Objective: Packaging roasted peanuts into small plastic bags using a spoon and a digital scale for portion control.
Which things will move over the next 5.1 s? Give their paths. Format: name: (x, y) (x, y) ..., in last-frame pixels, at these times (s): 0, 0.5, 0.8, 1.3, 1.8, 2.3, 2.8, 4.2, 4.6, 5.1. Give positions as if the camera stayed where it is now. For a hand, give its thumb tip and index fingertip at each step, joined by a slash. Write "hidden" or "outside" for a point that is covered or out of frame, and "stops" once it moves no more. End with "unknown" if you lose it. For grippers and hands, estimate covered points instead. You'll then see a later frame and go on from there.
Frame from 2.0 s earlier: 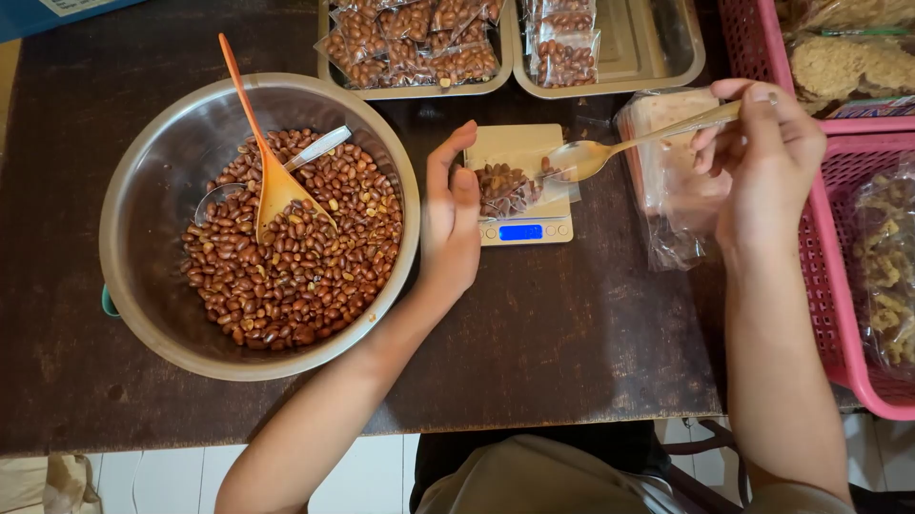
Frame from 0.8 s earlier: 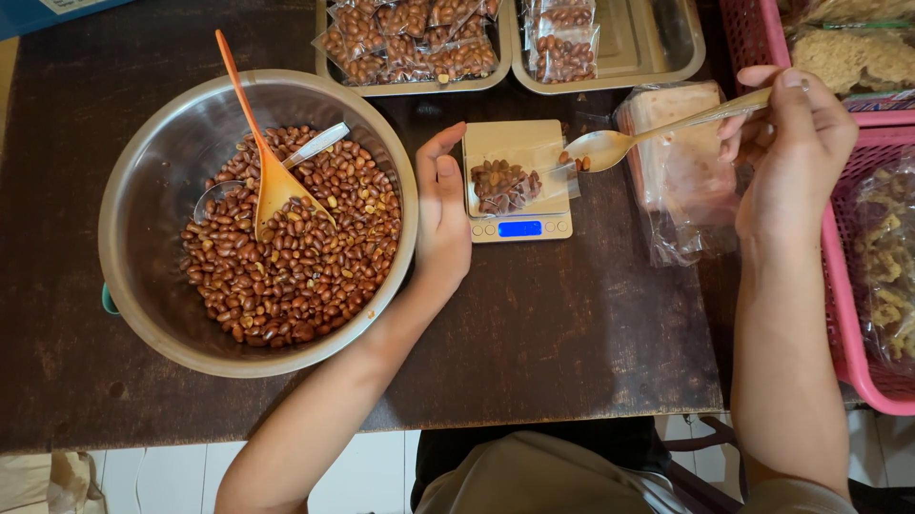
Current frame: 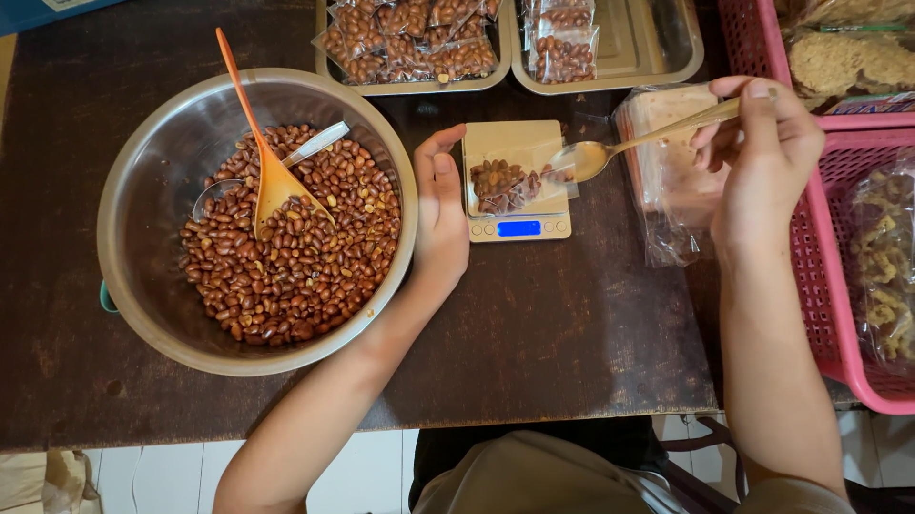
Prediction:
metal tablespoon: (646, 138) (644, 138) (647, 139) (681, 123) (693, 119) (431, 207) (386, 210) (317, 187) stops
small clear plastic bag of peanuts: (515, 184) (515, 184) (515, 184) (515, 184) (515, 184) (515, 184) (515, 184) (507, 187) (491, 171) (509, 146)
left hand: (441, 158)/(462, 133) (440, 161)/(461, 135) (441, 160)/(461, 135) (441, 160)/(461, 135) (443, 160)/(463, 136) (426, 160)/(455, 142) (435, 153)/(447, 140) (535, 213)/(514, 159) (520, 199)/(482, 137) (497, 189)/(467, 115)
right hand: (755, 83)/(715, 88) (754, 83)/(715, 90) (761, 82)/(720, 86) (824, 69)/(773, 73) (842, 64)/(792, 72) (540, 225)/(512, 201) (466, 144)/(440, 138) (538, 123)/(534, 134) (512, 143)/(512, 136) (524, 113)/(524, 103)

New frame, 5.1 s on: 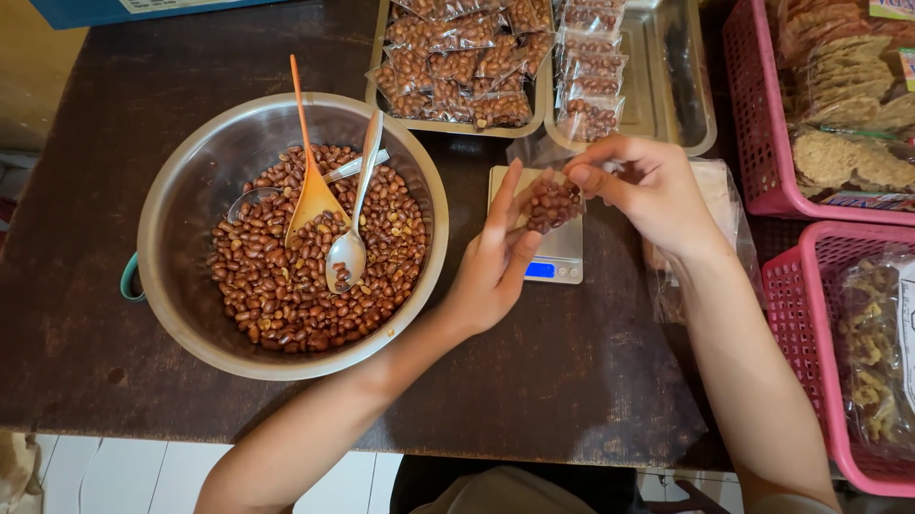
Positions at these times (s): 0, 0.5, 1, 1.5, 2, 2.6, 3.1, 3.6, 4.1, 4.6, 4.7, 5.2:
small clear plastic bag of peanuts: (549, 194) (537, 208) (538, 211) (534, 207) (539, 205) (536, 209) (541, 212) (538, 208) (544, 205) (561, 200) (560, 202) (552, 205)
left hand: (535, 232)/(518, 163) (517, 203)/(533, 190) (505, 194)/(526, 180) (507, 193)/(530, 187) (533, 210)/(495, 159) (534, 211)/(530, 199) (543, 219)/(535, 192) (538, 212)/(531, 191) (554, 227)/(537, 187) (549, 221)/(538, 188) stops
right hand: (568, 167)/(569, 159) (556, 190)/(555, 177) (564, 192)/(565, 181) (559, 204)/(552, 172) (557, 195)/(556, 181) (556, 195)/(559, 171) (548, 197)/(546, 191) (540, 222)/(543, 208) (544, 218)/(547, 204) (554, 225)/(551, 199) (549, 229)/(548, 203) (551, 210)/(556, 202)

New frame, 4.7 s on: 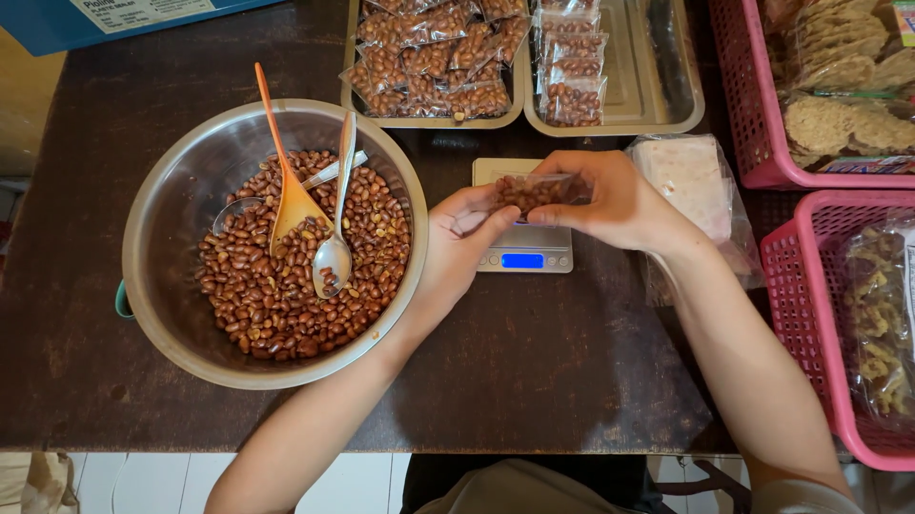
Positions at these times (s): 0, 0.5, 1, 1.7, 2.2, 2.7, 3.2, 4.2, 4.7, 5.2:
small clear plastic bag of peanuts: (535, 193) (527, 196) (520, 204) (522, 220) (588, 101) (570, 101) (568, 98) (579, 98) stops
left hand: (519, 209)/(511, 182) (521, 208)/(512, 181) (520, 203)/(517, 192) (526, 201)/(527, 201) (494, 199)/(494, 173) (464, 190)/(488, 188) (460, 188)/(486, 189) (749, 313)/(769, 300) (731, 271)/(741, 266) (754, 283)/(746, 283)
right hand: (526, 221)/(525, 194) (526, 201)/(532, 193) (523, 221)/(525, 204) (518, 217)/(523, 209) (604, 115)/(617, 101) (578, 118)/(589, 84) (577, 97)/(581, 78) (860, 271)/(847, 246) (876, 279)/(858, 254) (819, 266)/(818, 246)

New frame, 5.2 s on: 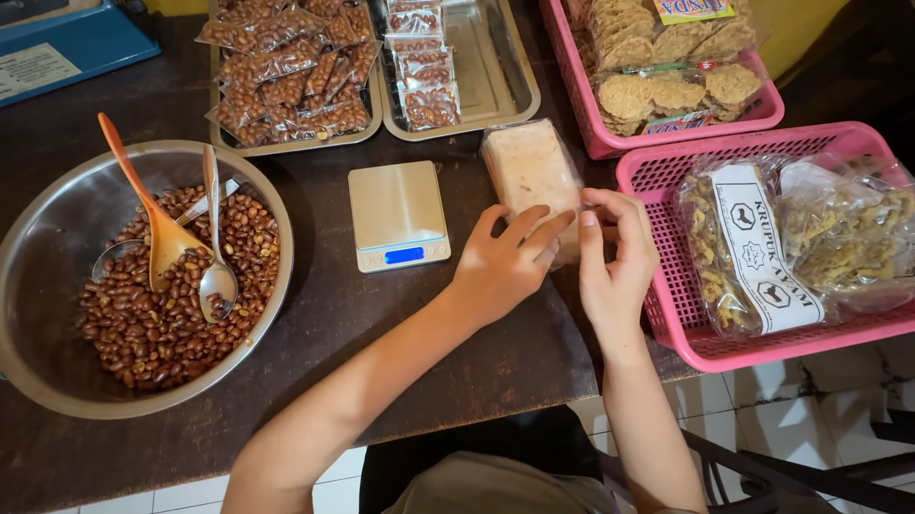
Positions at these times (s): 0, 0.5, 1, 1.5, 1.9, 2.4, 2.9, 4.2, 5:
small clear plastic bag: (563, 236) (552, 238) (432, 195) (386, 209) (399, 214) (394, 215) (407, 236) (398, 223) (351, 186)
left hand: (553, 233)/(552, 235) (532, 220)/(533, 221) (422, 211)/(435, 185) (392, 208)/(390, 212) (385, 217)/(381, 212) (401, 222)/(384, 187) (396, 226)/(405, 204) (423, 251)/(399, 192) (342, 188)/(342, 175)
right hand: (591, 208)/(589, 193) (598, 225)/(580, 200) (473, 224)/(476, 217) (410, 203)/(414, 162) (410, 231)/(401, 220) (385, 249)/(376, 245) (401, 272)/(385, 251) (405, 233)/(400, 225) (345, 205)/(335, 194)

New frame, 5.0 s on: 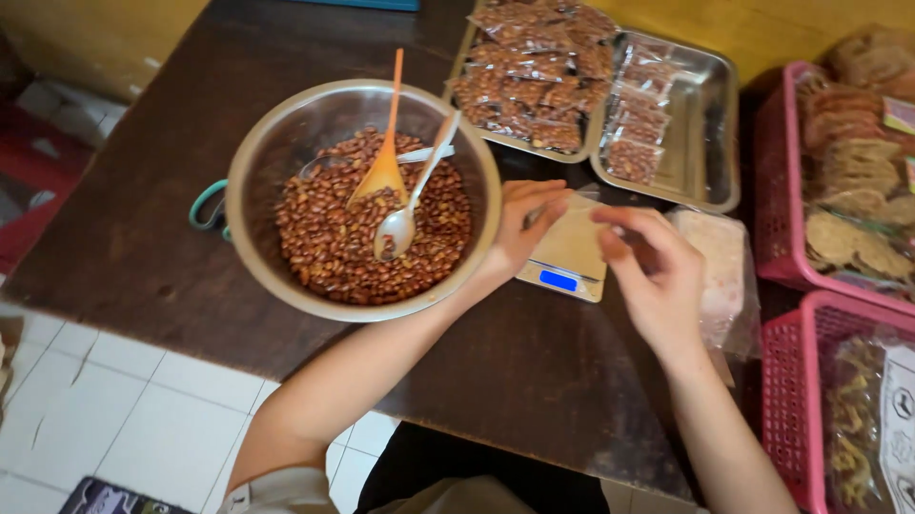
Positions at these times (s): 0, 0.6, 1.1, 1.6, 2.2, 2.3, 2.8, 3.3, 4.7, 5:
metal tablespoon: (419, 188) (420, 191) (439, 190) (463, 185) (701, 153) (716, 156) (681, 167) (738, 155) (470, 211) (473, 211)
small clear plastic bag: (575, 207) (532, 212) (529, 212) (526, 212) (571, 192) (576, 188) (578, 188) (562, 207) (605, 232) (611, 233)
left hand: (566, 206)/(572, 194) (560, 206)/(565, 202) (535, 200)/(537, 187) (540, 208)/(549, 193) (563, 194)/(576, 180) (564, 195)/(578, 175) (569, 198)/(581, 174) (577, 210)/(591, 198) (517, 199)/(518, 226) (556, 202)/(549, 216)
right hand: (600, 229)/(595, 215) (439, 141)/(445, 136) (455, 121)/(444, 136) (523, 127)/(501, 138) (829, 110)/(782, 128) (846, 113)/(796, 130) (795, 108)/(748, 126) (890, 111)/(834, 124) (548, 168)/(520, 179) (553, 169)/(525, 180)

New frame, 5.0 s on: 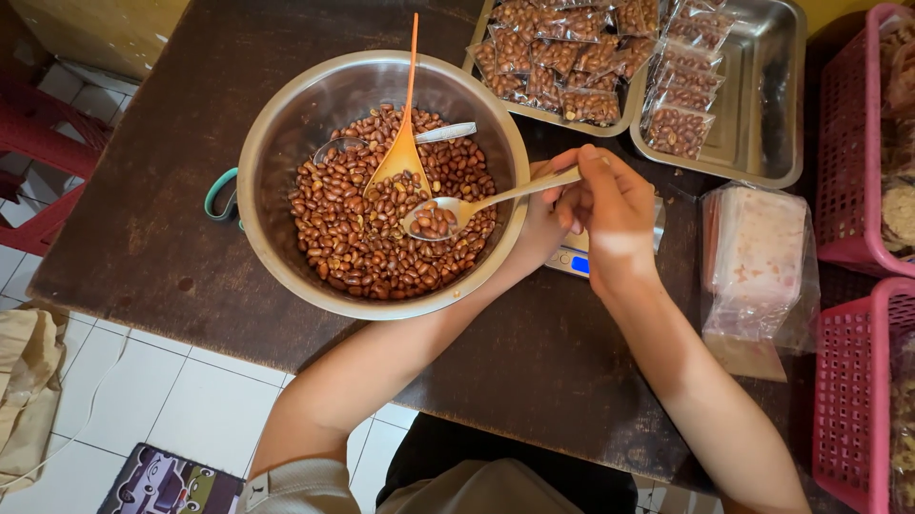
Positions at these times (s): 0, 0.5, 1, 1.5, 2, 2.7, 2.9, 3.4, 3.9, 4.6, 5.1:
metal tablespoon: (496, 200) (710, 165) (798, 208) (729, 213) (818, 205) (456, 214) (461, 209) (715, 179) (746, 207) (810, 209) (747, 189)
small clear plastic bag: (653, 224) (623, 221) (640, 218) (641, 220) (644, 219) (622, 217) stops
left hand: (589, 187)/(581, 201) (606, 193)/(603, 177) (639, 253)/(629, 170) (643, 249)/(633, 169) (624, 199)/(613, 152) (498, 193)/(477, 190) (500, 178)/(493, 159) (577, 172)/(580, 150) (582, 168)/(592, 151) (583, 166)/(586, 150) (573, 167)/(580, 151)
right hand: (589, 153)/(556, 165) (861, 136)/(816, 146) outside/(895, 205) (859, 194)/(808, 199) outside (541, 160)/(513, 176) (545, 158)/(514, 171) (863, 158)/(813, 169) (896, 185)/(839, 189) outside/(909, 206) outside/(867, 187)

